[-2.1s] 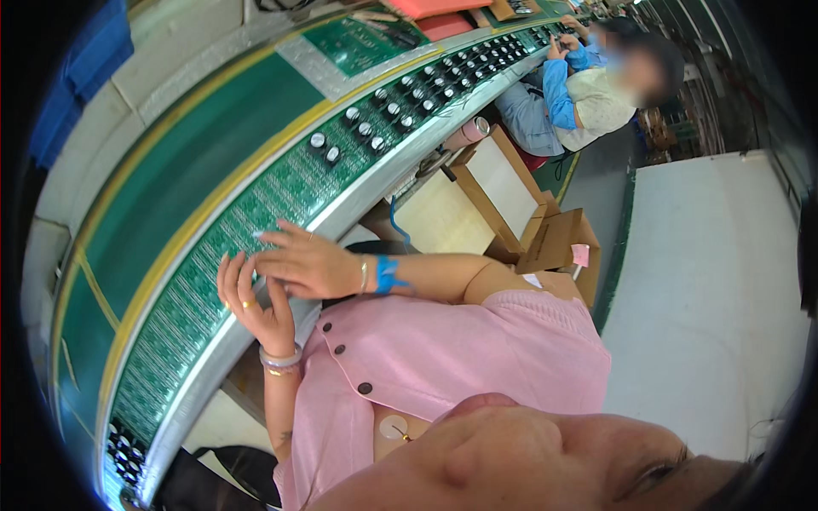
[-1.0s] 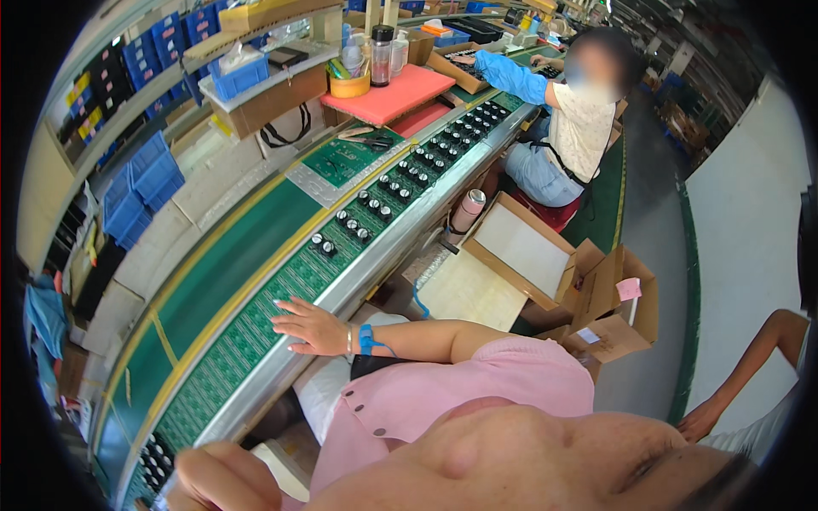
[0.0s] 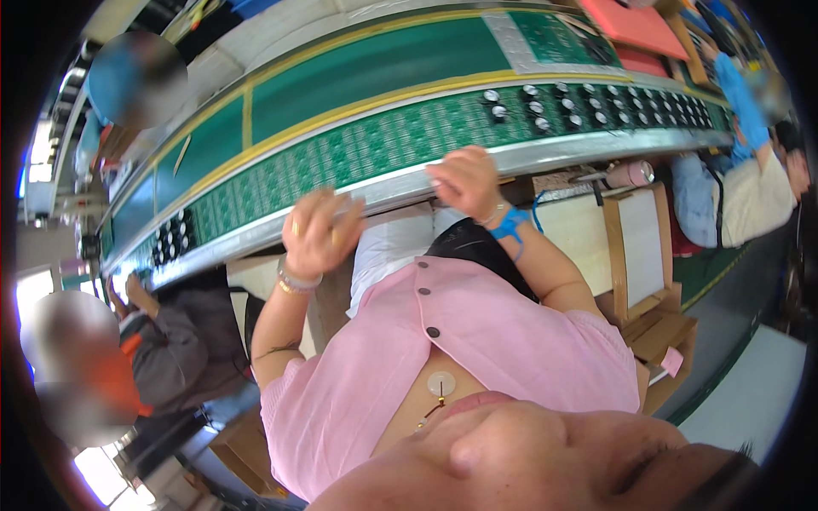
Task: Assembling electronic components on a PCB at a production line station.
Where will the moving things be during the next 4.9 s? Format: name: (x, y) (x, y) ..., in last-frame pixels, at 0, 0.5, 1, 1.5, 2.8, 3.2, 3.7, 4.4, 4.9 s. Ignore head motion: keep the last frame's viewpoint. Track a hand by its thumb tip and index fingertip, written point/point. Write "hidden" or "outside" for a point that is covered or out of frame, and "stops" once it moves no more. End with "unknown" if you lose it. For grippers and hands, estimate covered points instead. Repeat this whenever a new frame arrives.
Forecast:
bunch of black wired buzzers: hidden hidden hidden hidden (687, 69) (666, 99) outside (192, 146) (198, 147)
left hand: (357, 220)/(358, 205) (334, 194)/(325, 182) (324, 202)/(323, 191) (305, 198)/(304, 189) (649, 62)/(630, 1) (694, 110)/(693, 92) outside (186, 122)/(155, 138) (234, 173)/(208, 166)
right hand: (439, 180)/(432, 170) (491, 153)/(486, 141) (484, 159)/(481, 144) (466, 154)/(463, 143) (720, 86)/(717, 77) (712, 89)/(690, 80) (671, 157)/(636, 95) (524, 151)/(482, 132) (459, 186)/(427, 168)

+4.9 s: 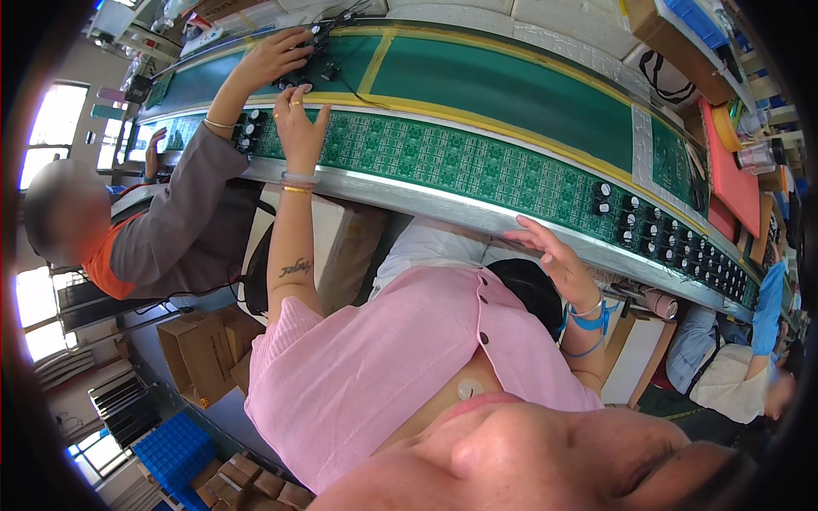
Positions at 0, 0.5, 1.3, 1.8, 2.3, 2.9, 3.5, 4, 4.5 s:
black buzzer with white label: hidden (307, 75) (452, 230) (497, 222) (502, 218) (492, 235) (496, 255) (520, 261) (508, 249)
left hand: (327, 104)/(305, 83) (317, 78)/(307, 68) (485, 242)/(490, 247) (509, 241)/(529, 236) (529, 249)/(533, 243) (516, 271)/(520, 262) (507, 270)/(509, 261) (521, 265)/(532, 258) (516, 274)/(539, 215)
right hand: (550, 256)/(524, 215) (522, 268)/(506, 227) (554, 239)/(561, 234) (555, 239)/(564, 231) (540, 231)/(540, 233) (517, 268)/(527, 256) (513, 276)/(534, 259) (526, 277)/(533, 265) (525, 262)/(532, 255)

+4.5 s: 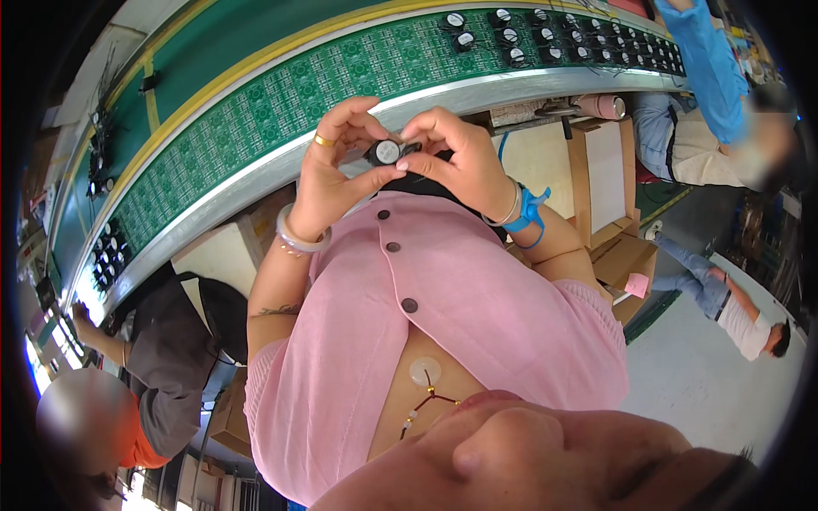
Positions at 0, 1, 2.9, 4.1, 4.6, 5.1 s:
black buzzer with white label: (387, 152) (478, 66) (471, 61) stops
bunch of black wired buzzers: hidden hidden outside (172, 54) stops
black buzzer with white label: hidden hidden hidden (284, 138) (252, 18) (236, 83)
black buzzer with white label: hidden hidden hidden (139, 119) (139, 119) (149, 75)
left hand: (402, 179)/(375, 103) (307, 136)/(285, 115) outside (284, 136)/(302, 112) (185, 101)/(147, 98) (170, 65)/(147, 70)
right hand: (401, 160)/(405, 147) (486, 81)/(486, 60) outside (315, 119)/(284, 104) (305, 13)/(314, 2) (241, 98)/(240, 86)

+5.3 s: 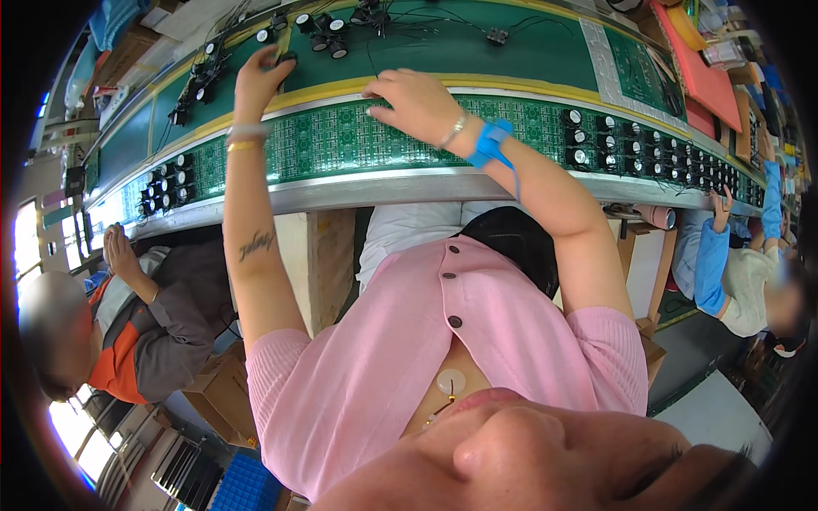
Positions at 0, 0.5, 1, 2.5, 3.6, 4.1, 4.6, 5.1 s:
black buzzer with white label: (395, 107) (455, 176) (546, 117) stops
black buzzer with white label: (282, 60) (431, 178) (447, 155) (457, 167) (545, 136) stops
black buzzer with white label: hidden hidden hidden hidden hidden hidden (236, 102) (280, 111)
left hand: (287, 61)/(281, 54) (449, 188)/(449, 163) (454, 166)/(454, 135) (462, 187)/(463, 149) (457, 171)/(462, 163) (460, 174)/(467, 167) (366, 127)/(354, 109) (295, 120)/(283, 96)
right hand: (374, 113)/(373, 96) (454, 192)/(450, 161) (549, 130)/(550, 109) (520, 149)/(518, 110) (544, 150)/(553, 132) (544, 149)/(550, 133) (541, 155)/(553, 130) (466, 195)/(464, 169)

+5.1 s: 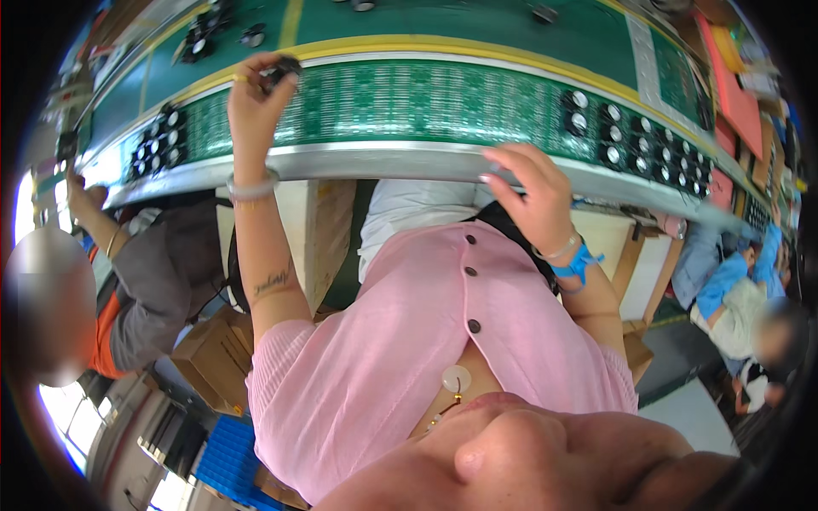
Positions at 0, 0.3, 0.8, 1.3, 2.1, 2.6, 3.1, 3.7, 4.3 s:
black buzzer with white label: (281, 72) (458, 201) (522, 204) (576, 147) (570, 137) (568, 125) hidden hidden hidden
black buzzer with white label: (253, 36) (253, 36) (253, 36) (230, 29) (395, 100) (474, 150) (540, 96) (529, 83) (528, 85)
black buzzer with white label: hidden hidden hidden hidden hidden (278, 16) (262, 21) (362, 99) (397, 123)
left hand: (297, 83)/(285, 56) (436, 211)/(468, 143) (435, 152)/(447, 109) (242, 37)/(232, 26) (377, 121)/(400, 93) (470, 174)/(478, 144) (267, 26)/(264, 6) (345, 111)/(365, 86) (394, 143)/(406, 110)
right hand: (489, 178)/(491, 150) (454, 230)/(433, 187) (532, 220)/(525, 192) (573, 164)/(585, 150) (565, 155)/(578, 140) (479, 190)/(475, 143) (549, 117)/(553, 92) (538, 99)/(543, 80) (533, 94)/(545, 83)

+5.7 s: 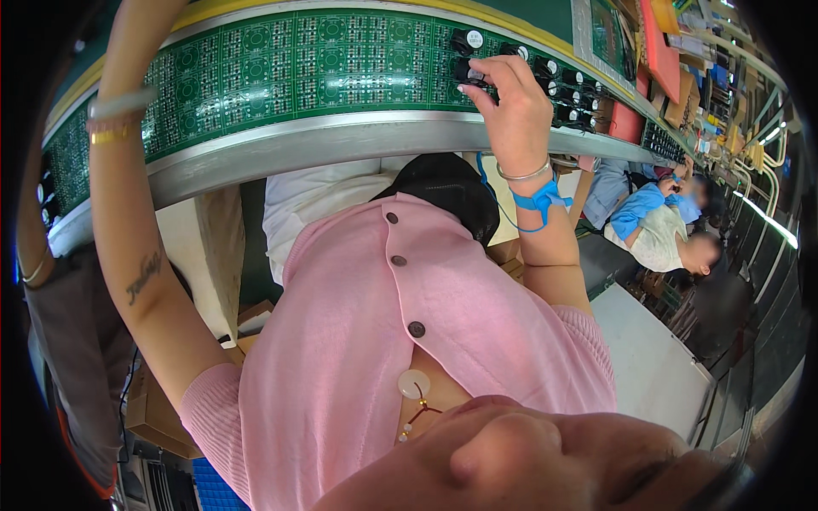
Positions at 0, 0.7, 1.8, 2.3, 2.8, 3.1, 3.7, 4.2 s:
black buzzer with white label: (470, 72) (464, 65) (549, 92) stops
black buzzer with white label: hidden hidden (104, 38) (467, 180) (497, 200) (541, 117) (538, 111) (538, 111)
bare green circuit board panels: (243, 74) (223, 80) (174, 87) stops
left hand: outside (289, 121)/(287, 96) unknown
right hand: (468, 89)/(476, 67) (458, 79)/(469, 62) (492, 125)/(505, 103) (461, 204)/(457, 161) (507, 207)/(504, 183) (534, 128)/(549, 115) (529, 122)/(542, 113) (526, 128)/(543, 116)

